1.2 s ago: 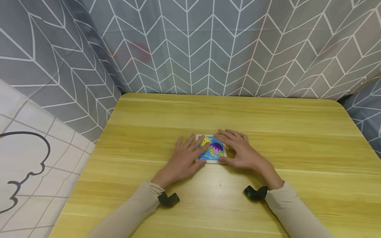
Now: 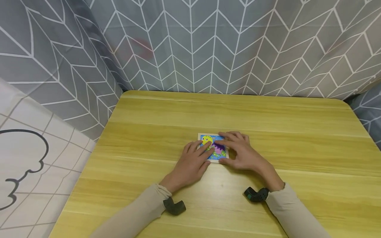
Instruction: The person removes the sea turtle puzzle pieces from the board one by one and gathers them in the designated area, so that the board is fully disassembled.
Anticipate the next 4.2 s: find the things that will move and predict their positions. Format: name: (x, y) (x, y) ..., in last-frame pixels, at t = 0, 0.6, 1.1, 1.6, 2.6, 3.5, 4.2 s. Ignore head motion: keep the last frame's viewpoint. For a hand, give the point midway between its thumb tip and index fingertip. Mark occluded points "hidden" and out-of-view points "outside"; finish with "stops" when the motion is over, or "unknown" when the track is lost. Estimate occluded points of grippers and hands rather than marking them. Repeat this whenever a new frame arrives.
right hand: (215, 151) (211, 141) (204, 137) (203, 137) (199, 139) stops

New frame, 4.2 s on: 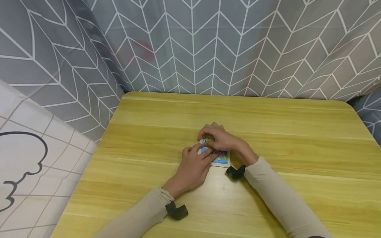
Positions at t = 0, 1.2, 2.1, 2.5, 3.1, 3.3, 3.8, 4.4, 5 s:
right hand: (199, 143) (200, 140) (200, 139) (201, 140) (200, 137) (200, 137) (201, 139) (202, 140) (204, 136)

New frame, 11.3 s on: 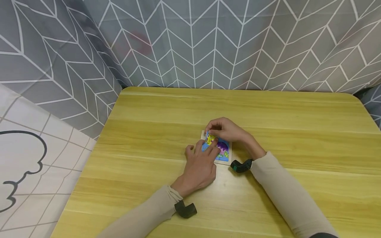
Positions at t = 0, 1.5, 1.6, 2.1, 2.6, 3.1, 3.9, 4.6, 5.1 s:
yellow and blue corner puzzle piece: (210, 138) (226, 127) (228, 128) (236, 128) (237, 124) (237, 121) stops
right hand: (206, 133) (225, 123) (227, 123) (234, 123) (235, 119) (234, 115) (233, 120) (234, 118) (231, 117)

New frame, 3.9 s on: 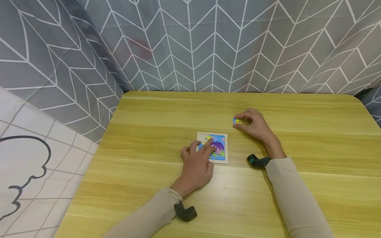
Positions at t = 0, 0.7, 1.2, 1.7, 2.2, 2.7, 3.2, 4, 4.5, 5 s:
yellow and blue edge puzzle piece: (212, 138) (212, 138) (212, 138) (212, 138) (212, 138) (213, 137) (212, 138) (212, 137) (212, 138) (216, 130)
right hand: (233, 122) (234, 121) (231, 120) (213, 136) (212, 138) (213, 137) (213, 136) (213, 136) (212, 135) (219, 127)

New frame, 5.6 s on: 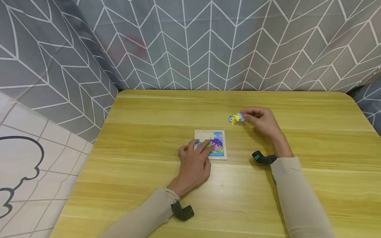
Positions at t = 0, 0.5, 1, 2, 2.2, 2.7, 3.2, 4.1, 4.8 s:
yellow and blue edge puzzle piece: (239, 117) (244, 120) stops
right hand: (241, 114) (246, 116) (245, 117) (246, 117) (246, 117) (246, 118) (246, 117) (234, 118) (215, 135)

